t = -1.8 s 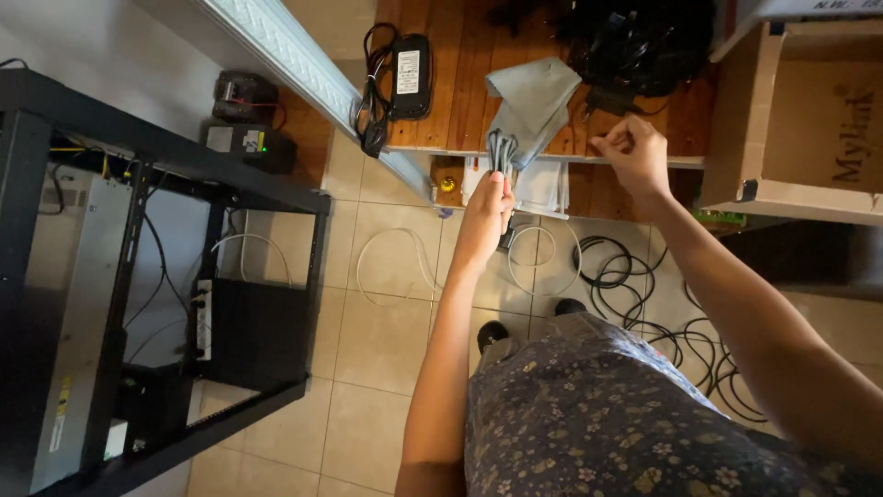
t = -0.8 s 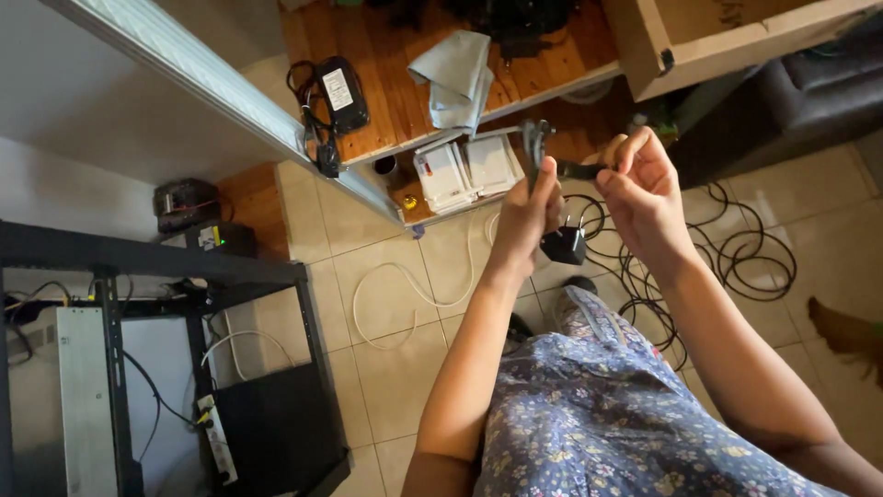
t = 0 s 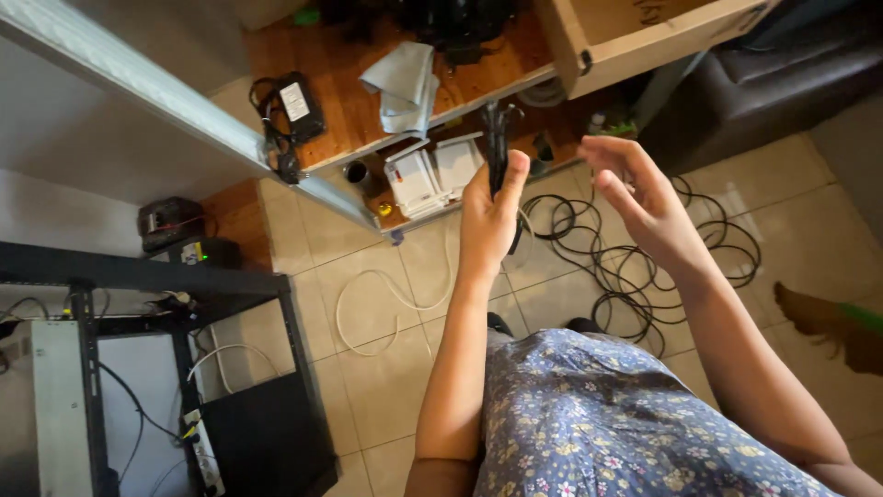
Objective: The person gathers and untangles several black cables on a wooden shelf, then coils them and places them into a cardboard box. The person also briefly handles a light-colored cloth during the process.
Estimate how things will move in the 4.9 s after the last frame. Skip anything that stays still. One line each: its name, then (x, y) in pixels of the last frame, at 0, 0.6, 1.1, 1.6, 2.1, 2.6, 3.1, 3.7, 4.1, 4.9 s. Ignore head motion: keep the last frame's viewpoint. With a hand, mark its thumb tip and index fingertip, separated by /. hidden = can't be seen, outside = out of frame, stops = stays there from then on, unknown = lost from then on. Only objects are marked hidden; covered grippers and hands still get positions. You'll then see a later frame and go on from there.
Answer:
black power adapter with coiled cable: (498, 168) (606, 175) (641, 196) (654, 189) (665, 176) (662, 168) (665, 165) (685, 199) (680, 196) (698, 173)
short black strap: (538, 166) (652, 184) (714, 161) (640, 190) (640, 178) (637, 165) hidden hidden hidden hidden
left hand: (520, 158)/(521, 186) (646, 175)/(635, 176) (638, 187)/(665, 196) (642, 193)/(641, 210) (652, 183)/(651, 196) (644, 169)/(650, 189) (641, 160)/(666, 168) (677, 171)/(668, 215) (672, 172)/(672, 213) (695, 188)/(689, 181)
right hand: (595, 176)/(588, 142) (663, 192)/(666, 190) (737, 174)/(734, 171) (679, 197)/(670, 191) (661, 186)/(671, 188) (658, 182)/(684, 189) (664, 183)/(718, 190) (698, 203)/(712, 172) (687, 205)/(710, 184) (701, 177)/(730, 178)

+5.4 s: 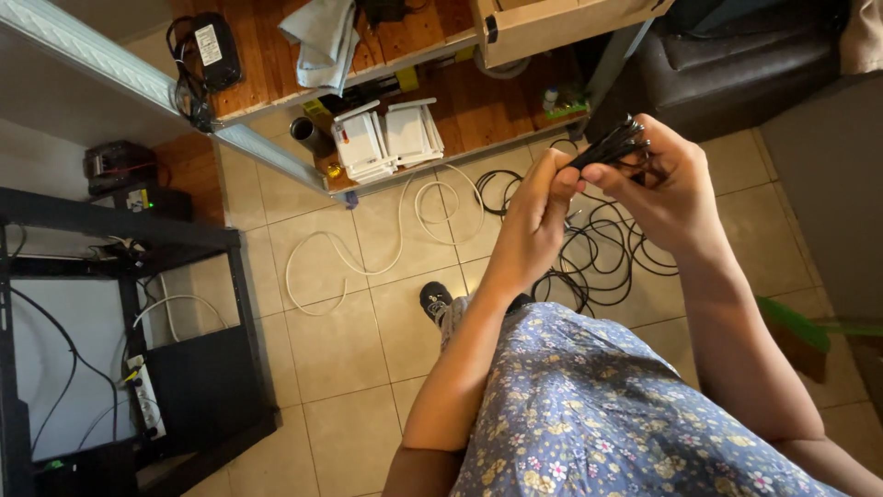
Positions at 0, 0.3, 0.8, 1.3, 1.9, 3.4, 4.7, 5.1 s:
black power adapter with coiled cable: (588, 160) (588, 163) (588, 175) (564, 169) (554, 136) (574, 153) (564, 137) (561, 155)
left hand: (573, 169)/(578, 179) (569, 172)/(581, 183) (579, 165)/(598, 191) (552, 149)/(585, 156) (532, 140)/(553, 160) (545, 145)/(587, 140) (545, 132)/(576, 161) (540, 154)/(549, 198)
right hand: (589, 168)/(603, 158) (593, 173)/(601, 151) (597, 178)/(603, 137) (567, 150)/(577, 152) (544, 127)/(563, 123) (570, 142)/(581, 135) (599, 122)/(589, 134) (583, 136)/(572, 143)

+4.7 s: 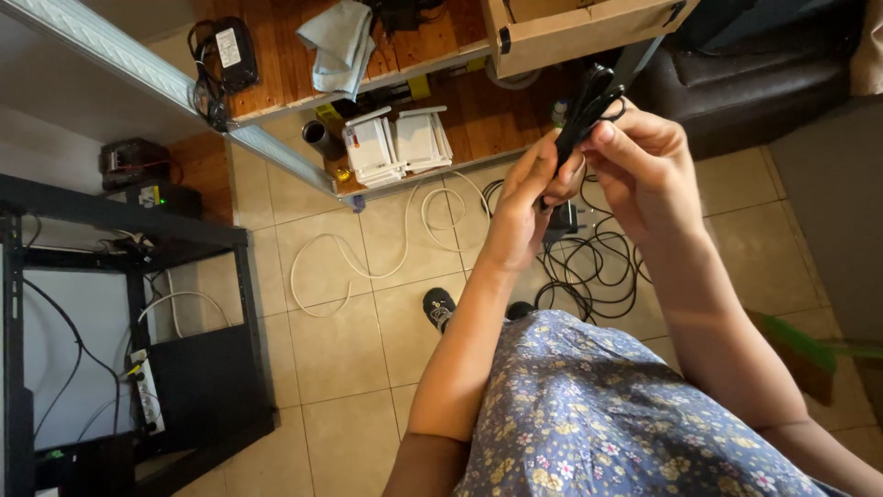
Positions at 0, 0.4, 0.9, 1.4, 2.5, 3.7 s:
black power adapter with coiled cable: (568, 144) (564, 161) (589, 195) (542, 228) (458, 106) (491, 43)
left hand: (550, 138)/(579, 168) (545, 158)/(552, 202) (567, 189)/(578, 216) (548, 203)/(529, 231) (448, 122)/(474, 125) outside
right hand: (603, 131)/(593, 143) (587, 144)/(576, 150) (628, 180)/(594, 179) (556, 215)/(533, 221) (464, 103)/(470, 105) (498, 61)/(492, 60)

